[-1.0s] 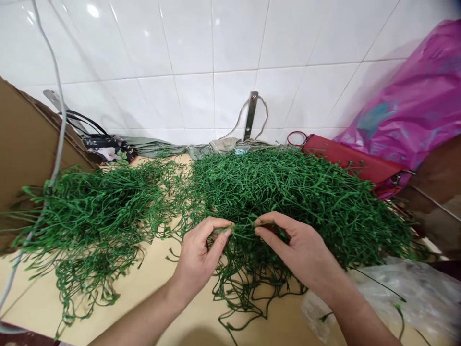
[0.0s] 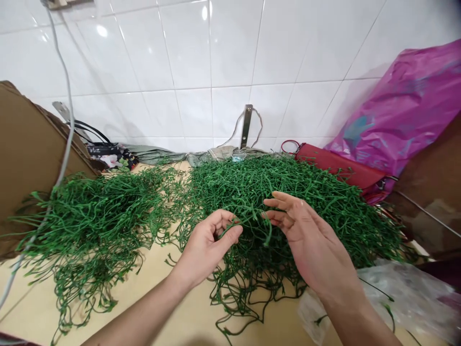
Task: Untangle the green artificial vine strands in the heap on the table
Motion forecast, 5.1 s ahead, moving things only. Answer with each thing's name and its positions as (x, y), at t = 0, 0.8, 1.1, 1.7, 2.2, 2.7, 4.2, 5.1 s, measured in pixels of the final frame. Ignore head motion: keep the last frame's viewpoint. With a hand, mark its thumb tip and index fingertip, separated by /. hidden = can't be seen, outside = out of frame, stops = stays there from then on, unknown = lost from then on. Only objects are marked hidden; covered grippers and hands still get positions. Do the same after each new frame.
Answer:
small tangle of green vine strands: (251, 221) (243, 226) (243, 227) (243, 227) (239, 228) (240, 232) (240, 217) (239, 227)
left hand: (242, 226)/(239, 229) (231, 227)/(232, 228) (227, 227)/(233, 228) (233, 230)/(235, 236) (224, 226)/(233, 225) (229, 231)/(238, 231) (218, 216)/(220, 219) (223, 222)/(228, 224)
right hand: (291, 201)/(271, 196) (259, 219)/(252, 216) (256, 220)/(252, 218) (259, 221)/(251, 221) (258, 225)/(250, 226) (251, 230)/(244, 226) (269, 211)/(267, 207) (255, 226)/(246, 226)

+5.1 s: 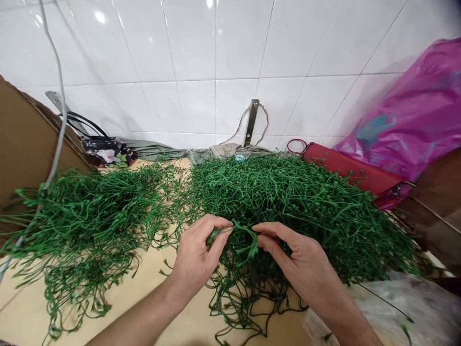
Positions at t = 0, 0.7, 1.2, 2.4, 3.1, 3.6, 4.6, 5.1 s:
small tangle of green vine strands: (243, 235) (255, 244) (251, 241) (240, 233) (245, 228) (248, 232) (241, 233) (245, 231)
left hand: (227, 228)/(231, 230) (236, 239)/(237, 249) (235, 237)/(238, 239) (229, 233)/(230, 244) (243, 232)/(239, 243) (241, 238)/(240, 249) (242, 231)/(237, 244) (240, 239)/(245, 244)
right hand: (261, 234)/(251, 234) (310, 211)/(302, 209) (270, 228)/(258, 222) (339, 205)/(348, 208) (257, 231)/(250, 219) (255, 236)/(250, 229) (289, 193)/(271, 179) (254, 226)/(247, 231)

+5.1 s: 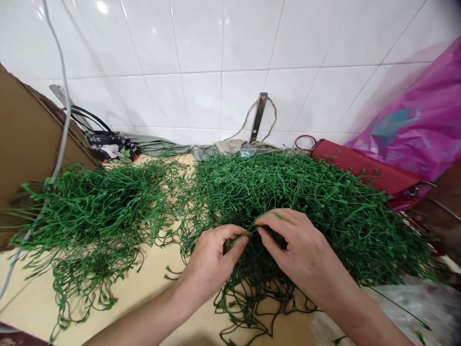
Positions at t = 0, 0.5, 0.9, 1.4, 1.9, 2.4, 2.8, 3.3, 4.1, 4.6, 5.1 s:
small tangle of green vine strands: (252, 230) (252, 225) (244, 235) (254, 236) (260, 233) (256, 251) (251, 236) (256, 247) (263, 236) (258, 218) (239, 216)
left hand: (247, 238)/(252, 243) (243, 232)/(242, 244) (247, 228)/(245, 239) (246, 238)/(249, 249) (245, 238)/(247, 249) (250, 251)/(251, 263) (246, 232)/(248, 244) (254, 255)/(259, 248) (255, 252)/(255, 245) (245, 225)/(246, 227) (244, 187)/(229, 180)
right hand: (261, 226)/(254, 230) (277, 201)/(273, 210) (309, 186)/(301, 174) (257, 221)/(254, 226) (274, 222)/(276, 231) (301, 211)/(298, 223) (380, 163)/(388, 161) (292, 178)/(298, 158) (282, 221)/(269, 224) (296, 220)/(282, 205) (254, 279)/(255, 228)

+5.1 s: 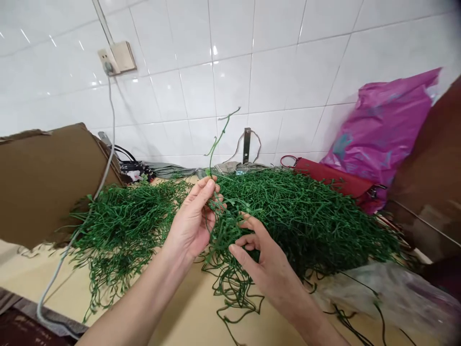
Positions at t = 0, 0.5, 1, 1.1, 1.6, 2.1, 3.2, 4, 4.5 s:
small tangle of green vine strands: (218, 197) (243, 227) (234, 243) (236, 247) (240, 237) (239, 238) (242, 241) (225, 222) (238, 232)
left hand: (218, 180)/(213, 180) (219, 213)/(211, 215) (224, 230)/(215, 234) (226, 231)/(218, 234) (233, 239)/(225, 238) (231, 254)/(229, 243) (238, 258)/(247, 231) (222, 222)/(222, 221) (235, 237)/(237, 239)
right hand: (234, 244)/(237, 217) (280, 239)/(280, 226) (250, 253)/(243, 247) (249, 253)/(241, 249) (251, 251)/(243, 228) (260, 249)/(253, 223) (252, 258)/(242, 234) (248, 241)/(234, 228) (244, 235)/(241, 237)

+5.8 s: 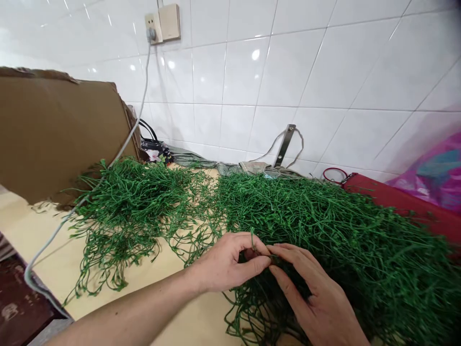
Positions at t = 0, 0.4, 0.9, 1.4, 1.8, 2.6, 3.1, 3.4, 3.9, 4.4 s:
small tangle of green vine strands: (269, 257) (277, 257) (273, 259) (282, 266) (275, 256) (280, 270) (274, 265) (269, 263) (265, 246) (271, 254)
left hand: (271, 262)/(268, 269) (273, 260)/(269, 267) (268, 252)/(271, 253) (279, 272)/(267, 243) (270, 249)/(267, 266) (271, 245)/(267, 262) (272, 250)/(264, 270) (267, 243)/(264, 264) (250, 219)/(247, 238) (270, 248)/(266, 262)
right hand: (276, 264)/(268, 252) (286, 261)/(278, 263) (319, 246)/(331, 216) (283, 253)/(278, 255) (288, 255)/(281, 252) (317, 246)/(311, 220) (281, 263)/(278, 265) (289, 257)/(289, 272) (323, 241)/(323, 229) (278, 258)/(270, 256)

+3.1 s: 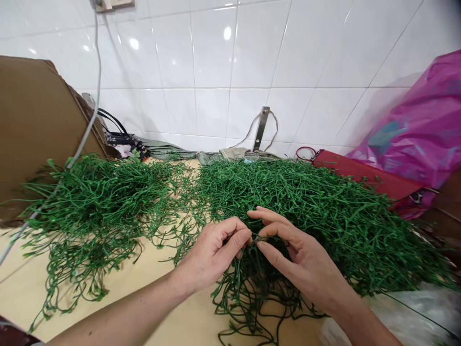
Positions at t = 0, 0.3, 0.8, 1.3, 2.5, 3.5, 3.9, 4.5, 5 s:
small tangle of green vine strands: (253, 243) (249, 242) (243, 227) (250, 233) (250, 233) (246, 231) (234, 206) (252, 227) (251, 231)
left hand: (250, 229)/(245, 249) (245, 224)/(244, 243) (227, 203)/(226, 222) (248, 228)/(246, 241) (251, 231)/(248, 235) (246, 222)/(241, 225) (227, 202)/(223, 204) (249, 231)/(248, 231) (248, 228)/(244, 239)
right hand: (259, 240)/(257, 242) (266, 233)/(267, 247) (294, 213)/(294, 202) (256, 236)/(249, 236) (255, 239)/(250, 244) (250, 238)/(246, 255) (269, 232)/(261, 215) (256, 227)/(251, 231) (259, 231)/(253, 233)

